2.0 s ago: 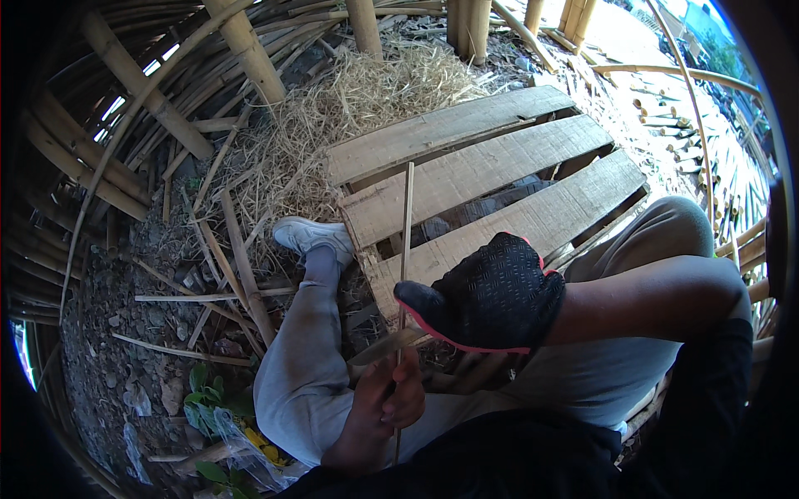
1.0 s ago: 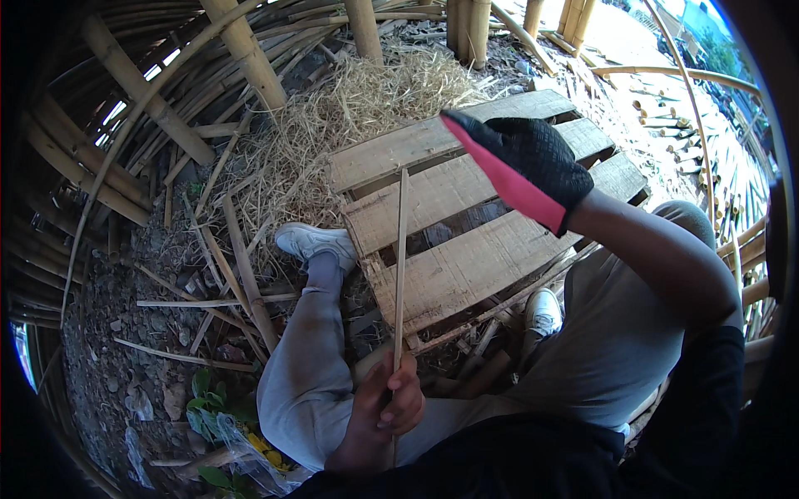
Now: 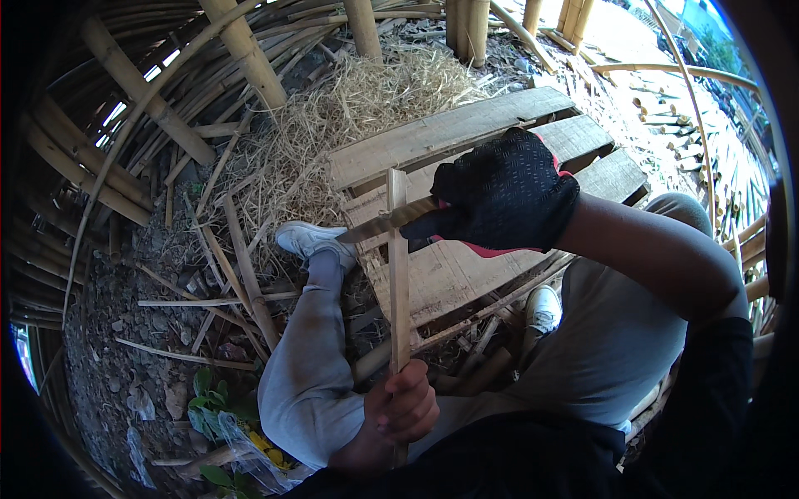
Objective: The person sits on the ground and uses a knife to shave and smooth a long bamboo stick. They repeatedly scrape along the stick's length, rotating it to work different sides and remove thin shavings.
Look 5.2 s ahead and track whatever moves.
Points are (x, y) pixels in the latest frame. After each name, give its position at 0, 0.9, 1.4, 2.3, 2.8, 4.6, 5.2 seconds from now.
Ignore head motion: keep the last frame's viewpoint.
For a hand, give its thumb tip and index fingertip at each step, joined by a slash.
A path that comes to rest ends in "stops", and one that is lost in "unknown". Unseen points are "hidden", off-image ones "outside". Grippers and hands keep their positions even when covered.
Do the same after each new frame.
long bamboo stick: (399, 299) (394, 300) (400, 300) (394, 301) (398, 297) (415, 291) (428, 283)
knife with pink handle: (402, 216) (389, 349) (394, 189) (384, 351) (403, 326) (482, 105) (403, 265)
left hand: (392, 370)/(384, 389) (377, 398)/(378, 386) (389, 376)/(381, 389) (379, 358)/(402, 379) (378, 350)/(401, 376) (380, 345)/(398, 376) (397, 347)/(429, 379)
right hand: (419, 242)/(454, 215) (427, 362)/(439, 326) (421, 187)/(454, 173) (421, 358)/(453, 323) (436, 329)/(457, 291) (476, 139)/(488, 150) (444, 262)/(439, 225)

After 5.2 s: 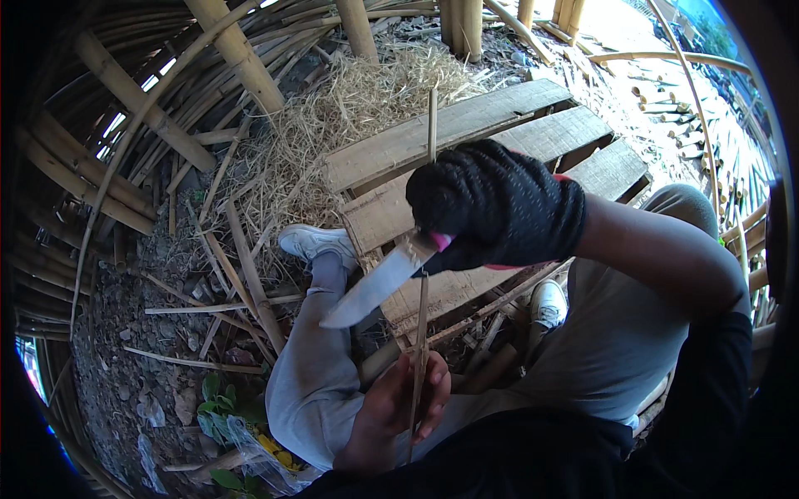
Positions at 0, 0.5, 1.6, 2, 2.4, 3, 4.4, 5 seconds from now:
long bamboo stick: (424, 284) (439, 244) (437, 229) (443, 234) (432, 233) (437, 232) (431, 233) (430, 237)
knife with pink handle: (397, 267) (412, 213) (431, 150) (433, 180) (423, 182) (419, 164) (406, 272) (402, 205)
left hand: (397, 349)/(430, 380) (402, 358)/(415, 391) (400, 339)/(419, 377) (405, 344)/(424, 385) (402, 347)/(420, 388) stops
right hand: (439, 263)/(431, 226) (449, 213)/(440, 164) (486, 167)/(480, 172) (463, 198)/(481, 222) (462, 188)/(481, 212) (456, 199)/(447, 211) (445, 260)/(441, 262) (431, 232)/(449, 250)

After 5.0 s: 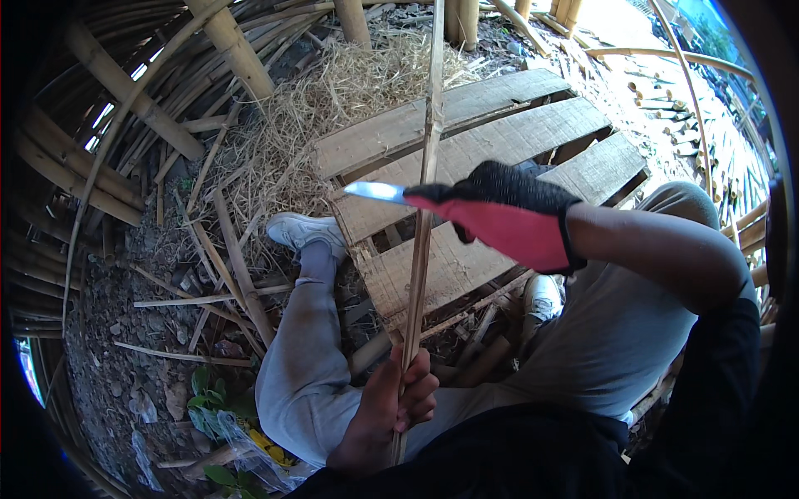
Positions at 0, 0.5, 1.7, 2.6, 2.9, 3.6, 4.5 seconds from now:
long bamboo stick: (423, 227) (412, 230) (423, 213) (381, 232) (326, 236) (360, 238) (365, 231)
knife with pink handle: (395, 193) (390, 216) (401, 251) hidden hidden (464, 297) (464, 297)
slatted wooden crate: (469, 185) (469, 185) (469, 185) (469, 185) (478, 196) (469, 185) (458, 167)
left hand: (389, 341)/(409, 382) (383, 340)/(403, 380) (391, 341)/(413, 380) (367, 350)/(385, 370) (369, 378)/(354, 371) (376, 341)/(384, 324) (384, 279)/(360, 264)
right hand: (425, 222)/(443, 241) (426, 248)/(445, 267) (431, 268)/(419, 251) (463, 261)/(465, 214) (486, 309)/(485, 231) (422, 145)/(439, 102) (397, 102)/(412, 59)

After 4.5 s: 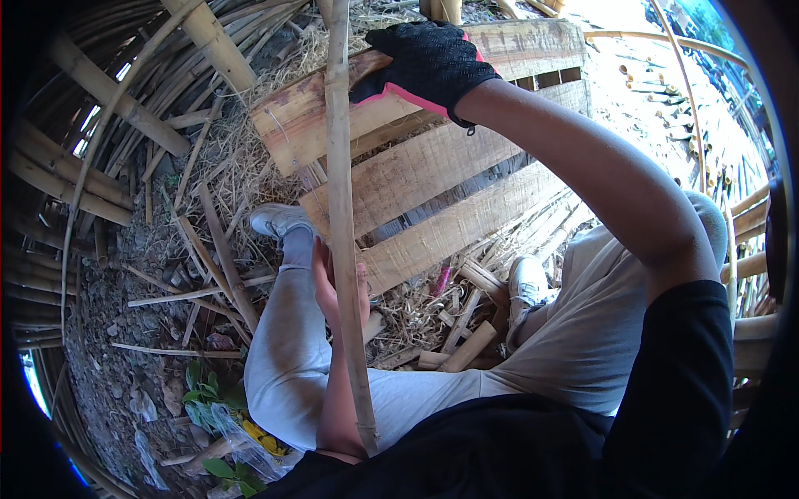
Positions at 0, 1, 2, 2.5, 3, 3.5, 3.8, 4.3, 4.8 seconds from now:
long bamboo stick: (341, 218) (350, 228) (343, 228) (341, 221) (342, 215) (347, 204) (338, 215) (364, 229) (366, 231)
knife with pink handle: (441, 279) hidden (466, 252) (464, 259) (462, 273) (472, 184) (467, 182) (491, 221) (477, 163)
slatted wooden crate: (431, 150) (442, 153) (437, 153) (442, 148) (438, 146) (440, 140) (434, 144) (446, 160) (446, 159)
left hand: (361, 265)/(337, 251) (360, 263)/(352, 251) (358, 262)/(349, 254) (360, 257)/(352, 256) (361, 259)/(352, 251) (349, 263)/(342, 251) (323, 287)/(359, 292) (344, 312)/(382, 298) (376, 324)/(386, 320)
right hand: (363, 87)/(379, 43) (437, 276)/(448, 286) (449, 282)/(452, 281) (472, 287)/(477, 284) (501, 282)/(519, 256) (479, 187)/(472, 162) (473, 186)/(441, 125) (492, 223)/(498, 209) (495, 230)/(473, 175)

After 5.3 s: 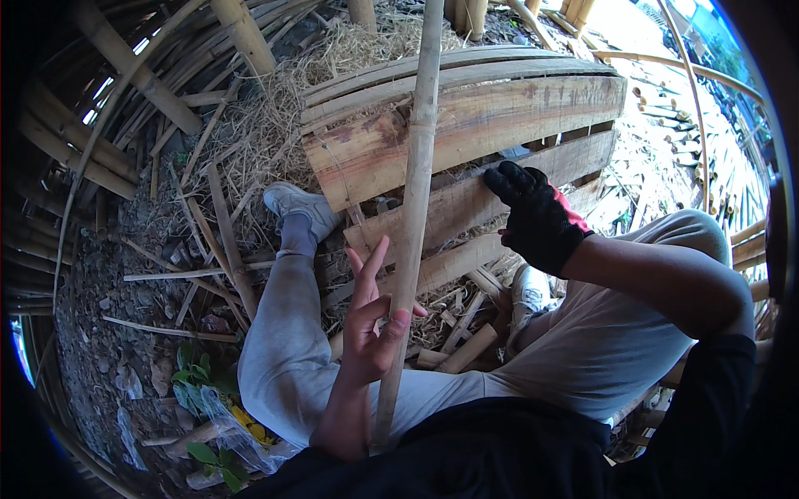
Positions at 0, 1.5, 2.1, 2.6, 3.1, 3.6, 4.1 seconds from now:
long bamboo stick: (415, 218) (389, 227) (382, 191) (367, 180) (388, 192) stops
knife with pink handle: (512, 155) hidden (489, 257) (370, 115) (382, 107) (374, 125) (370, 108)
slatted wooden crate: (464, 160) (473, 187) (474, 165) stops
left hand: (407, 314)/(421, 316) (387, 336)/(401, 343) (351, 311)/(381, 327) (356, 314)/(364, 347) (370, 315)/(373, 348) (364, 309)/(369, 340) (363, 324)/(365, 359)
right hand: (506, 231)/(491, 175) (511, 301)/(498, 277) (535, 249)/(520, 228) (424, 141)/(424, 145) (413, 125)/(431, 145) (410, 162)/(432, 176) (412, 135)/(438, 169)

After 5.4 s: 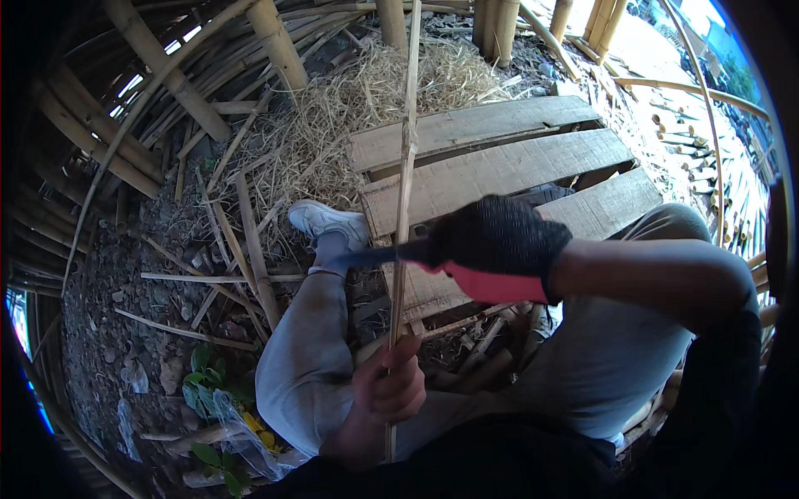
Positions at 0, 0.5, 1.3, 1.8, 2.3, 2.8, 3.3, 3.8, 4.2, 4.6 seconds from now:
long bamboo stick: (402, 231) (416, 228) (389, 214) (420, 200) (430, 226) (434, 219) (425, 225) (440, 226) (418, 228) (420, 233)
knife with pink handle: (381, 256) (386, 296) (383, 231) (369, 283) (380, 213) (431, 126) (417, 209) (420, 216) (419, 150) (407, 181)
left hand: (383, 343)/(381, 369) (393, 336)/(388, 359) (375, 349)/(373, 374) (390, 341)/(389, 369) (396, 349)/(421, 382) (394, 329)/(410, 369) (393, 326)/(406, 365) (392, 329)/(402, 366) stops
right hand: (434, 234)/(434, 234) (422, 260)/(408, 247) (419, 254)/(409, 222) (411, 295)/(394, 257) (429, 211)/(430, 178) (466, 142)/(474, 157) (456, 192)/(471, 204) (433, 203)/(468, 218) (445, 215)/(464, 225) (434, 229)/(444, 242)

